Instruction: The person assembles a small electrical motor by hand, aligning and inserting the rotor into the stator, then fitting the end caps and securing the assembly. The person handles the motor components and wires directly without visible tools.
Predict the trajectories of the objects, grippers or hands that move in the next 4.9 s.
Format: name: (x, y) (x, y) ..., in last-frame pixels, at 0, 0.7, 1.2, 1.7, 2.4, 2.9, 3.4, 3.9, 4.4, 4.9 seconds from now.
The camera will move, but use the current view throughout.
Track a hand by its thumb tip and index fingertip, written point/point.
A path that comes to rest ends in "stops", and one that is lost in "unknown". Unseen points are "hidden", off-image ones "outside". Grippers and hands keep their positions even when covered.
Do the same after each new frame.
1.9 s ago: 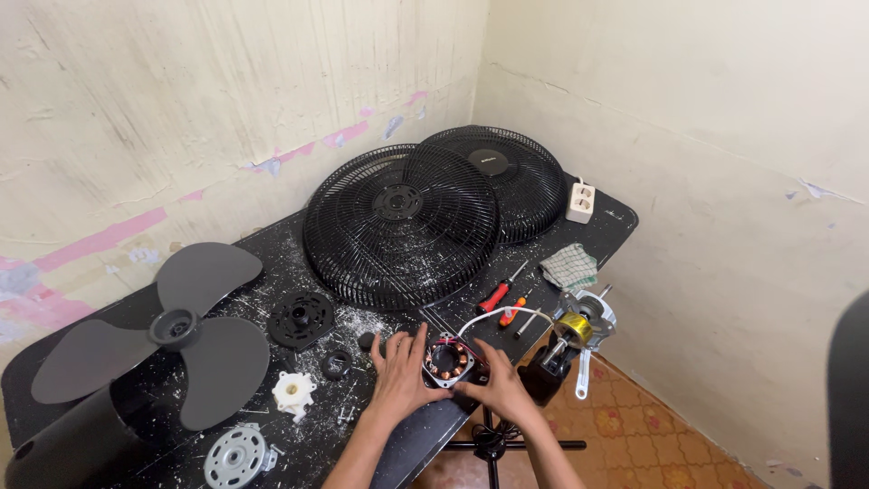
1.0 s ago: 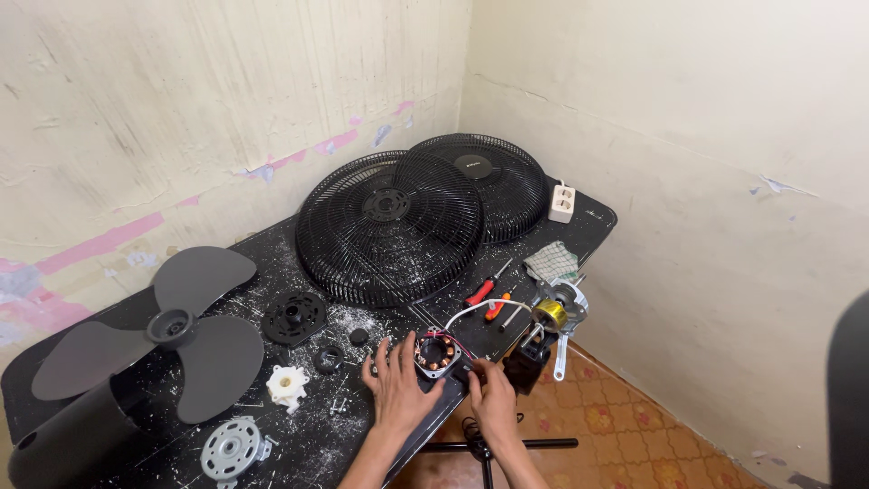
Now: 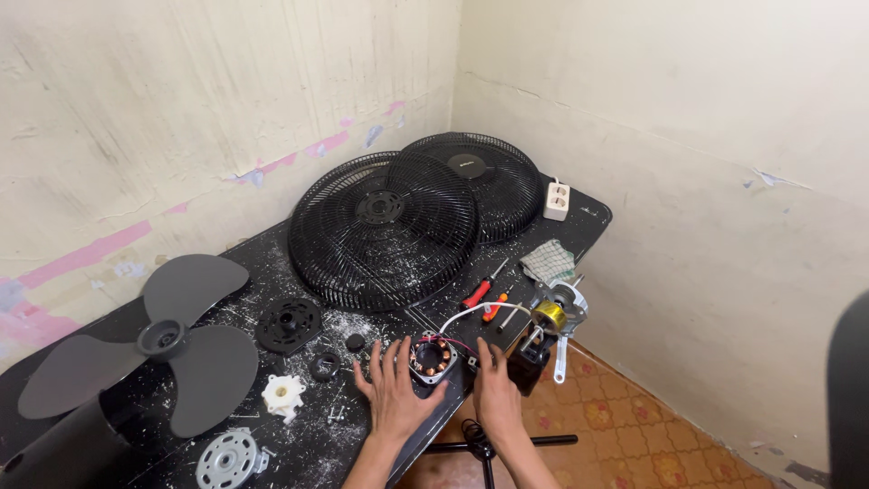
left hand: (443, 386)/(403, 338) (531, 381)/(523, 335) (525, 366)/(522, 329) (523, 340)/(519, 299) (534, 356)/(518, 331) (493, 298)/(491, 292) (432, 381)/(411, 387) (388, 437)/(378, 435) (396, 419)/(377, 427) (394, 417)/(382, 422)
right hand: (484, 376)/(484, 341) (507, 383)/(529, 342) (508, 375)/(531, 337) (508, 379)/(539, 336) (604, 286)/(564, 261) (579, 317)/(569, 299) (605, 359)/(609, 359) (445, 423)/(436, 395) (429, 404)/(419, 384) (421, 405)/(416, 390)

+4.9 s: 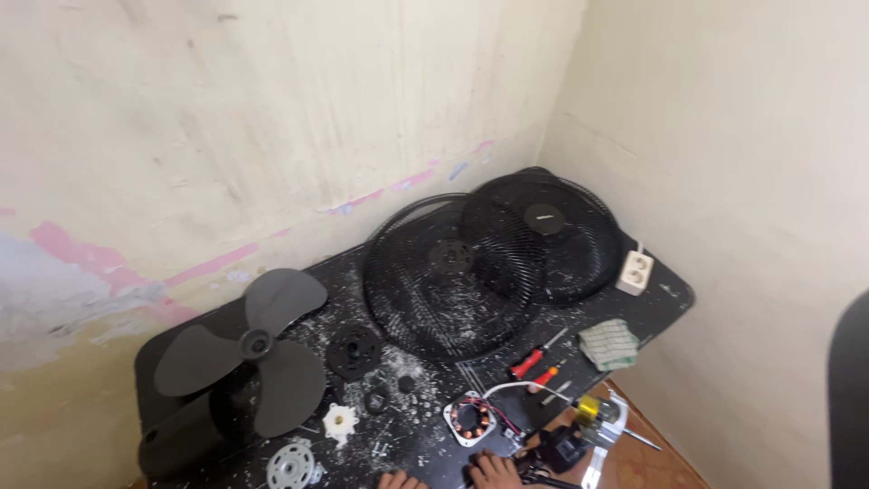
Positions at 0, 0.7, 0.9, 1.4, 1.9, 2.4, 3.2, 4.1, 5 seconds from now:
left hand: (437, 479)/(426, 480) (358, 488)/(356, 484) (292, 485)/(282, 465) (282, 472)/(273, 453) (282, 464)/(274, 447) (283, 459)/(274, 442) (277, 463)/(274, 445) (270, 481)/(267, 456) outside/(429, 462)
right hand: (462, 470)/(461, 454) (481, 480)/(483, 470) (479, 478)/(487, 468) (487, 471)/(487, 462) (481, 471)/(482, 460) (483, 468)/(483, 458) (484, 471)/(486, 460) (523, 471)/(532, 467) (577, 464)/(603, 424)

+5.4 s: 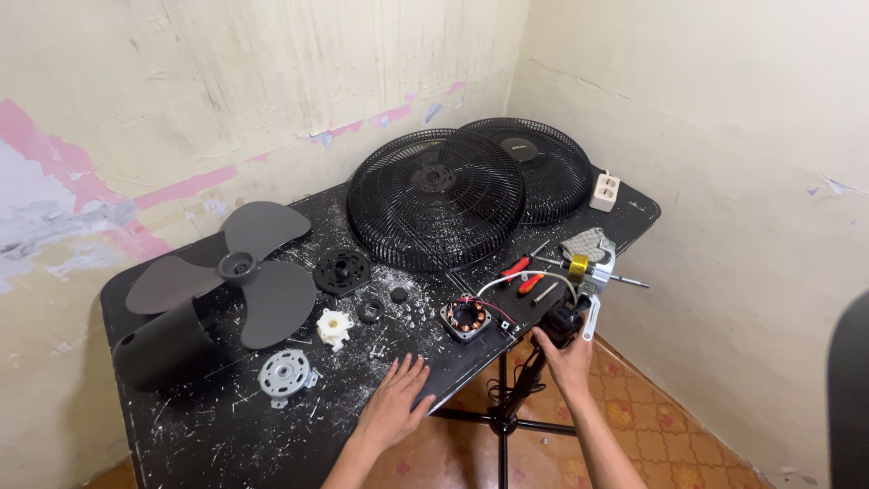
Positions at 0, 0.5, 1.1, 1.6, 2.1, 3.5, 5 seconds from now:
motor stator with copper coils: (464, 318) (464, 318) (464, 318) (453, 317) (454, 317) (443, 336) (542, 354)
black fan stand with rotor head: (561, 323) (558, 320) (552, 310) (555, 313) (562, 313) (577, 296) (689, 379)
left hand: (431, 395)/(424, 366) (429, 394)/(423, 364) (427, 386)/(422, 353) (468, 336)/(434, 282) (469, 339)/(440, 280) (458, 346)/(439, 304) (556, 382)/(535, 325)
right hand: (535, 329)/(578, 306) (529, 324)/(576, 306) (519, 313)/(559, 310) (527, 316)/(546, 316) (532, 316)/(543, 313) (540, 318)/(565, 307) (639, 379)/(670, 368)

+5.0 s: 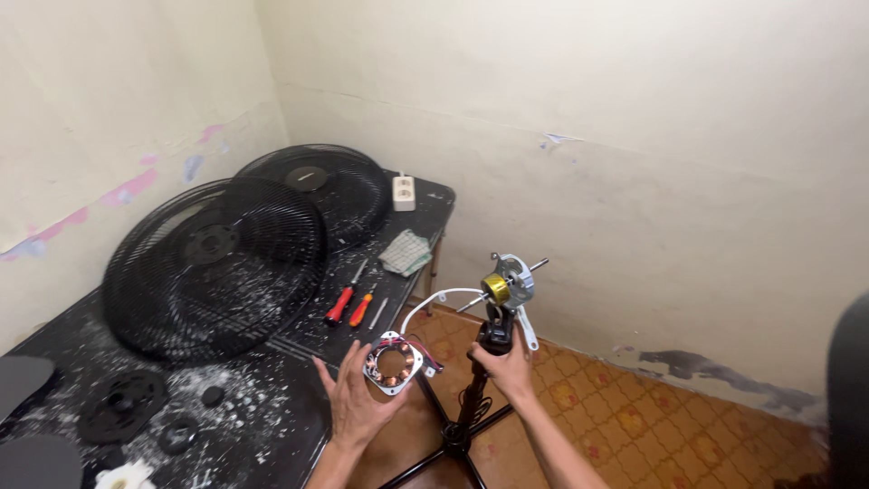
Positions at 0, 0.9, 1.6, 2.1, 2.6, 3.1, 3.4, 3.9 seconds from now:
motor stator with copper coils: (391, 363) (472, 355) (484, 362) (489, 349) (502, 356) (533, 358) (545, 371) (542, 383)
black fan stand with rotor head: (497, 333) (570, 350) (566, 359) (585, 333) (579, 347) stops
left hand: (407, 387)/(364, 345) (485, 383)/(454, 336) (498, 389)/(469, 342) (503, 377)/(469, 331) (521, 383)/(478, 338) (557, 385)/(507, 344) (569, 399)/(519, 355) (566, 426)/(523, 353)
right hand: (474, 345)/(495, 322) (551, 366)/(555, 333) (533, 376)/(541, 351) (545, 333)/(566, 330) (541, 358)/(573, 336) (572, 397)/(559, 385) (579, 369)/(550, 353) (579, 378)/(545, 360)

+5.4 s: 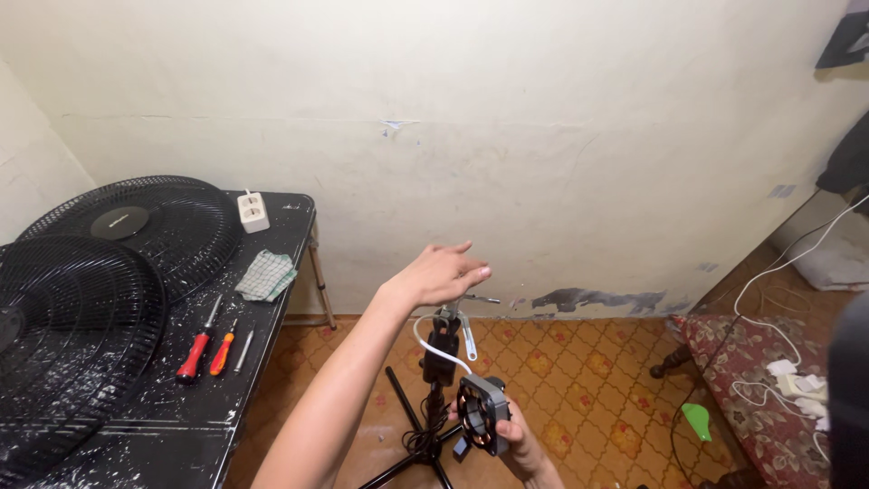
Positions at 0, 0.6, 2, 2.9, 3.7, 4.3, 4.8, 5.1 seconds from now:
motor stator with copper coils: (482, 413) (551, 399) (560, 358) (547, 350) (543, 390) (527, 435) (514, 428) (520, 438)
left hand: (485, 275)/(482, 276) (464, 287)/(445, 277) (452, 300)/(446, 285) (454, 305)/(440, 291) (453, 312)/(426, 278) (524, 480)/(508, 388) (507, 477)/(501, 387) outside/(515, 393)
right hand: (500, 421)/(464, 392) (577, 400)/(529, 373) (606, 371)/(538, 330) (566, 366)/(534, 331) (558, 414)/(525, 364) (557, 472)/(519, 375) (520, 476)/(511, 384) (521, 485)/(513, 385)

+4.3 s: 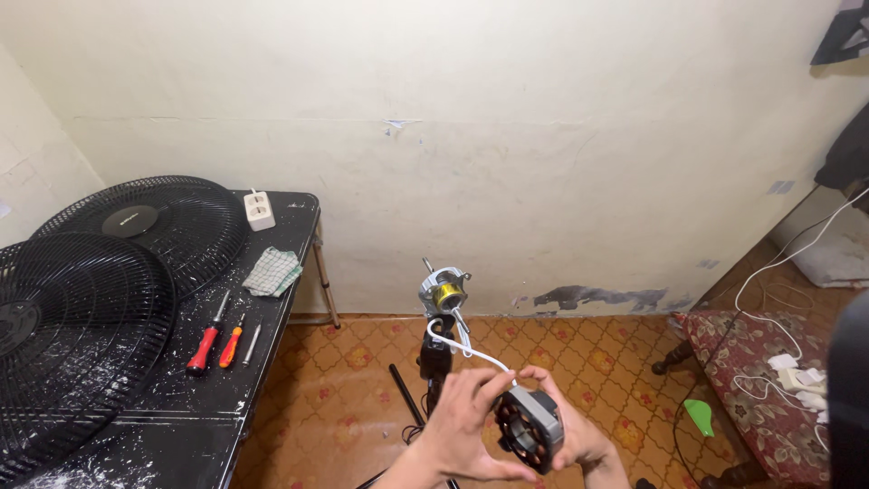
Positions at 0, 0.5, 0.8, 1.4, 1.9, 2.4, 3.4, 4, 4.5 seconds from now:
motor stator with copper coils: (527, 428) (514, 421) (520, 430) (547, 463) (559, 384) (516, 341) (545, 410) (503, 434) (540, 374)
left hand: (525, 471)/(508, 381) (508, 470)/(501, 379) (511, 486)/(515, 385) (456, 345)/(400, 280) (480, 325)/(417, 283) (460, 319)/(432, 276) (444, 356)/(441, 325) (423, 344)/(430, 324) (455, 359)/(440, 330)
right hand: (557, 463)/(519, 370) (520, 468)/(511, 378) (522, 477)/(513, 379) (550, 423)/(523, 412) (592, 408)/(554, 354) (506, 358)/(522, 313) (570, 435)/(522, 372) (526, 458)/(483, 397) (582, 400)/(526, 345)

